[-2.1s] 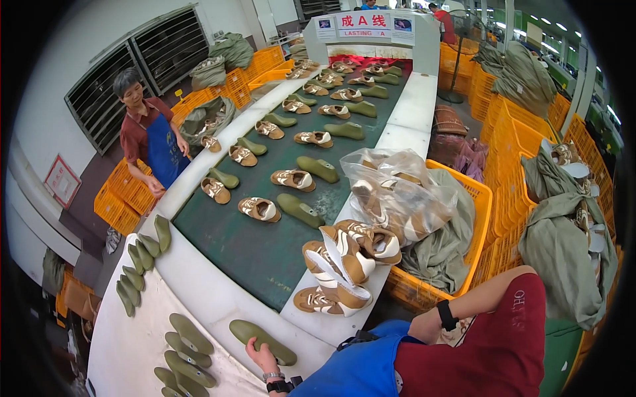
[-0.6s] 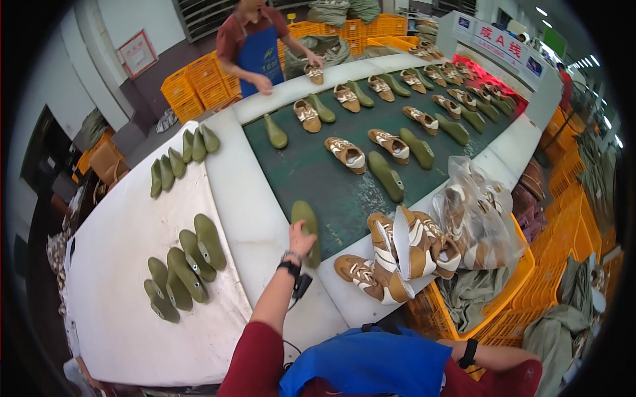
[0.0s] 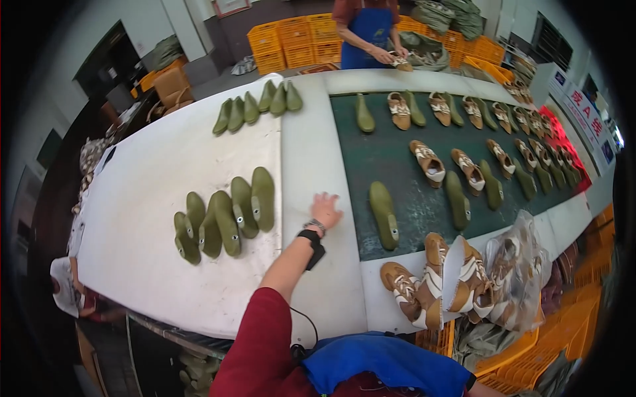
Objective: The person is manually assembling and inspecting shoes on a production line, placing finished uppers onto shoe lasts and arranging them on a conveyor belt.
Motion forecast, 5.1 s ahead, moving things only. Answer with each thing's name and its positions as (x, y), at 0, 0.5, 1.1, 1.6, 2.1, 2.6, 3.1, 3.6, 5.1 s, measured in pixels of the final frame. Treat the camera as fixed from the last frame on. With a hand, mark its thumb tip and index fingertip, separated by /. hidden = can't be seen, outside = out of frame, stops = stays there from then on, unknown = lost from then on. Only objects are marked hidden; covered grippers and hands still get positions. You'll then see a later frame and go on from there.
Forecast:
green shoe last: (262, 198) (269, 196) (292, 243) (329, 287) (343, 291) stops
green shoe last: (243, 206) (247, 196) (270, 233) (307, 272) (320, 280) stops
left hand: (341, 214)/(338, 198) (272, 203)/(256, 199) (284, 253)/(269, 253) (313, 296)/(298, 278) (313, 284)/(306, 279) (308, 282)/(301, 278) (314, 282)/(305, 276) (311, 279)/(301, 274) (301, 274)/(292, 265)
right hand: (425, 375)/(421, 371) (423, 364)/(419, 357) (414, 396)/(412, 386) outside/(407, 395) outside/(408, 394) outside/(407, 394) (395, 396)/(389, 378) outside/(398, 392) outside

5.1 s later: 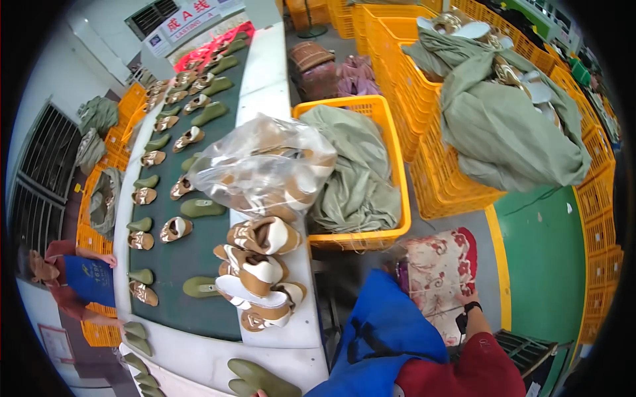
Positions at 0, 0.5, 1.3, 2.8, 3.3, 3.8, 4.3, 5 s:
green shoe last: hidden hidden hidden outside outside (213, 370) stops
left hand: (260, 389)/(257, 391) (264, 386)/(262, 390) (262, 384)/(260, 386) outside outside outside outside (292, 371)/(262, 367)
right hand: (455, 295)/(470, 287) (458, 297)/(478, 283) (445, 270)/(446, 248) (295, 355)/(264, 343) (287, 351)/(256, 342) (286, 363)/(257, 355) (285, 361)/(258, 354) (300, 365)/(270, 365)

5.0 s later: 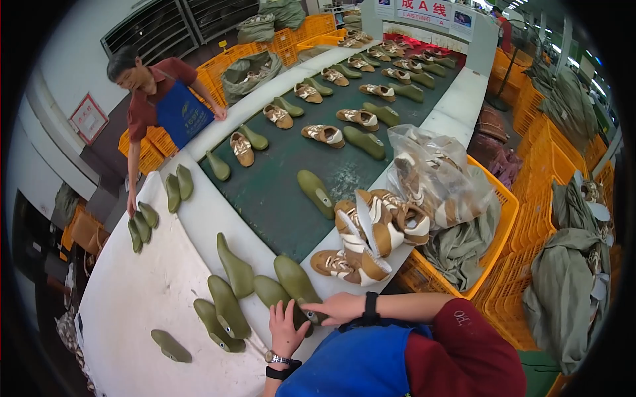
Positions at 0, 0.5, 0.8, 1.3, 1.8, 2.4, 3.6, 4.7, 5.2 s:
brown and white sneaker upper: (378, 222) (378, 222) (378, 222) (378, 222) (379, 221) (326, 218) (327, 252) (279, 145) (281, 171)
brown and white sneaker upper: (358, 241) (358, 241) (358, 241) (358, 241) (358, 241) (356, 231) (348, 251) (346, 244) (346, 244)
left hand: (308, 324)/(292, 302) (344, 304)/(337, 286) (366, 313)/(365, 290) (327, 317)/(318, 298) (320, 317)/(311, 299) (370, 252)/(331, 224) (317, 277)/(315, 262) (303, 321)/(278, 309) (299, 324)/(274, 314)
right hand: (326, 325)/(303, 306) (451, 306)/(452, 307) (448, 329)/(450, 332) (443, 317)/(444, 317) (388, 238)/(386, 242) (381, 277)/(378, 267) (349, 274)/(336, 255) (287, 158)/(283, 152) (296, 167)/(289, 167)

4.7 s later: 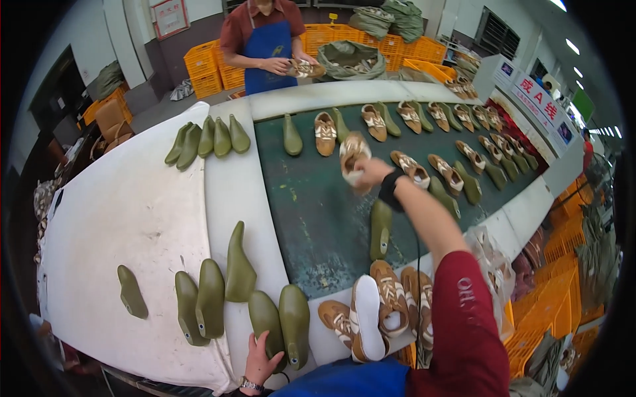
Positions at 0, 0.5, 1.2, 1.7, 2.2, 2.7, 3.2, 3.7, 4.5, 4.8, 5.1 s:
brown and white sneaker upper: (355, 159) (340, 185) (354, 180) stops
left hand: (283, 356)/(265, 333) (277, 355)/(257, 331) (276, 349)/(258, 321) (275, 347)/(256, 319) (269, 345)/(251, 318) (265, 353)/(251, 326) (290, 363)/(276, 336) outside/(382, 392) outside/(417, 382) outside/(447, 392) outside/(456, 394)
right hand: (360, 184)/(359, 174) (362, 198)/(354, 193) outside outside outside outside/(378, 395) outside outside outside (488, 379)/(487, 375) (573, 277)/(571, 277)

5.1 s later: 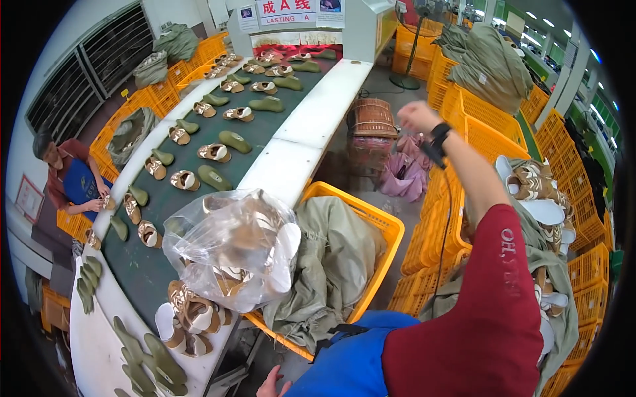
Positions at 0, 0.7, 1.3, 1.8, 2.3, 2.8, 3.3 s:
left hand: (288, 383)/(276, 367) (361, 267)/(345, 250) (323, 296)/(316, 288) (369, 168)/(357, 165) (327, 130)/(320, 126) (319, 128)/(310, 116) (324, 126)/(316, 117)
right hand: (399, 115)/(398, 118) (364, 141)/(363, 142) (403, 198)/(404, 199) (409, 153)/(409, 155) (364, 87)/(363, 89) (332, 26)/(335, 26) (317, 61)/(312, 58)

